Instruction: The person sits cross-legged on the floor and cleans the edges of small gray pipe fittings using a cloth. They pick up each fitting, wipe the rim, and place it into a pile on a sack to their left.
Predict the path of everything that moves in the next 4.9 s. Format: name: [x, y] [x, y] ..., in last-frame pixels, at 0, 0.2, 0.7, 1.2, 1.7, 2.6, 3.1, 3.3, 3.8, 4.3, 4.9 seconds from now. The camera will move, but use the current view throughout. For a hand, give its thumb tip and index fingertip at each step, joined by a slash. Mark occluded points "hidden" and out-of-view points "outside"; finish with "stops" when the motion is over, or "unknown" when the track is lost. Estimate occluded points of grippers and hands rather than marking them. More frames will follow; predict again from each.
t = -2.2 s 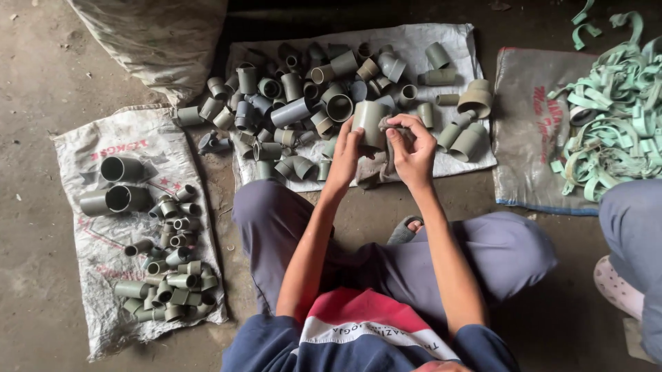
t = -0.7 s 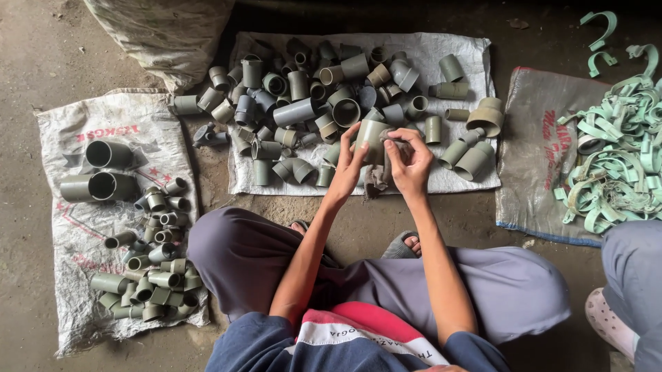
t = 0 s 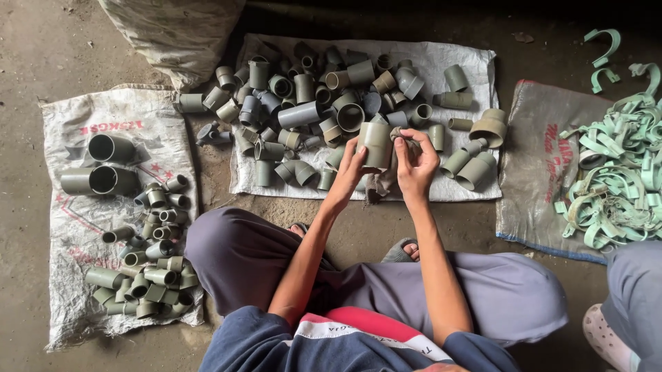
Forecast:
gray pipe reducer fitting: [374, 146] [372, 147] [373, 150] [366, 143] [373, 154] [368, 152] [357, 141] [365, 151] [363, 160] [323, 153] [379, 152]
gray-brown cloth rag: [389, 175] [387, 176] [387, 178] [379, 181] [388, 181] [385, 181] [380, 179] [382, 181] [382, 181] [350, 188] [398, 184]
left hand: [365, 149]/[369, 135] [384, 156]/[366, 131] [356, 150]/[366, 132] [354, 149]/[350, 128] [383, 165]/[369, 138] [377, 162]/[355, 134] [349, 146]/[343, 134] [360, 153]/[355, 146] [351, 163]/[355, 156] [316, 159]/[304, 140] [356, 148]/[371, 139]
right hand: [399, 138]/[400, 134] [395, 137]/[396, 132] [399, 138]/[400, 132] [372, 162]/[375, 152] [396, 145]/[399, 136] [391, 145]/[394, 137] [374, 149]/[377, 141] [391, 143]/[390, 134] [388, 148]/[388, 139] [337, 163]/[338, 155] [407, 154]/[410, 145]

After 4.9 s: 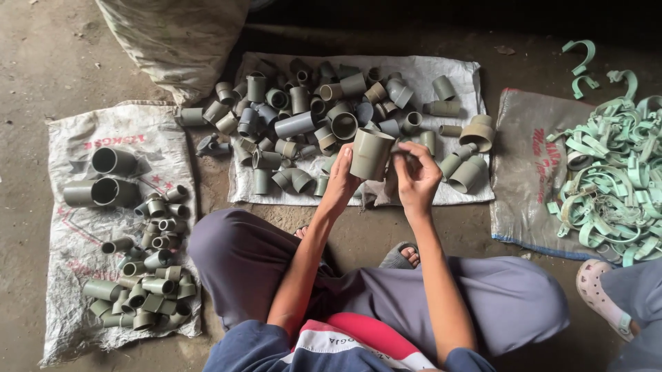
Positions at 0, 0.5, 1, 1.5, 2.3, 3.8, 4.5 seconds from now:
gray pipe reducer fitting: [370, 154] [361, 168] [351, 157] [352, 159] [351, 159] [351, 161] [366, 167]
gray-brown cloth rag: [389, 182] [385, 188] [368, 184] [362, 193] [365, 200] [362, 201] [364, 210]
left hand: [349, 151]/[363, 143] [353, 163]/[347, 138] [350, 157]/[341, 149] [349, 158]/[325, 139] [353, 159]/[335, 148] [337, 165]/[336, 157] [360, 169]/[351, 160]
right hand: [396, 153]/[398, 144] [388, 165]/[388, 160] [364, 175]/[361, 167] [366, 184]/[360, 185] [370, 173]/[368, 181] [365, 186]/[365, 175] [368, 184]/[370, 180]

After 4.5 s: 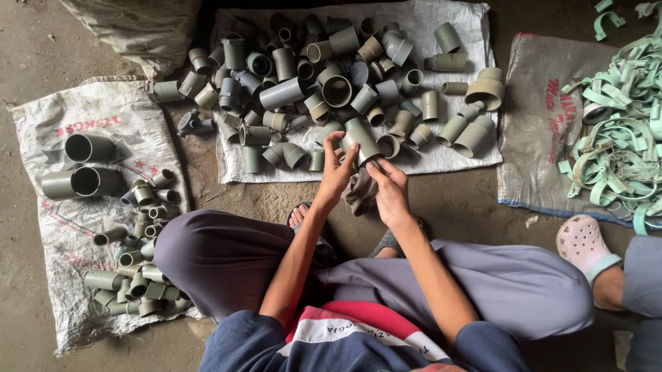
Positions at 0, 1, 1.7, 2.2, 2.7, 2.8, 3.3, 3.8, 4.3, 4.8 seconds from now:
gray pipe reducer fitting: [360, 142] [356, 148] [357, 140] [349, 140] [350, 147] [350, 145] [349, 142] [350, 150] [349, 150] [344, 145]
left hand: [353, 145]/[343, 134] [362, 147]/[345, 127] [350, 146]/[339, 120] [352, 150]/[335, 130] [363, 155]/[339, 137] [356, 150]/[338, 132] [353, 150]/[340, 124] [353, 164]/[327, 118] [348, 148]/[320, 121] [339, 146]/[313, 116]
right hand: [363, 162]/[364, 158] [358, 170]/[357, 169] [359, 167]/[357, 164] [355, 167]/[352, 161] [354, 174]/[353, 177] [356, 169]/[353, 166] [369, 155]/[362, 146] [380, 156]/[377, 147] [358, 174]/[353, 168] [367, 165]/[361, 161]

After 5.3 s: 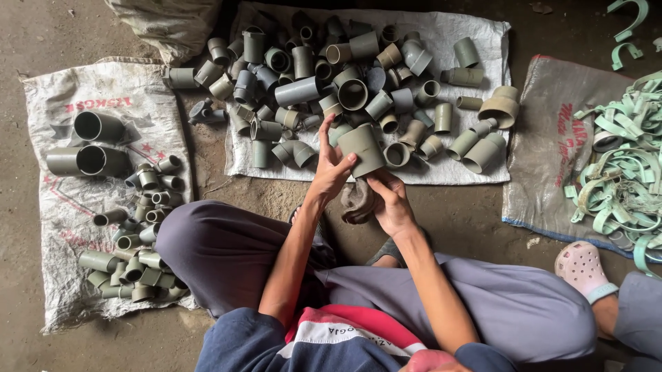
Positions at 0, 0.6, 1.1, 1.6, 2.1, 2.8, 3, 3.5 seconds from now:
gray pipe reducer fitting: [360, 150] [360, 144] [363, 142] [358, 144] [362, 141] [365, 144] [361, 148] [325, 134]
left hand: [355, 153]/[332, 117] [371, 148]/[348, 130] [360, 150]/[348, 125] [369, 147]/[343, 128] [361, 149]/[348, 124] [365, 153]/[355, 128] [378, 155]/[352, 132] [338, 140]/[319, 121]

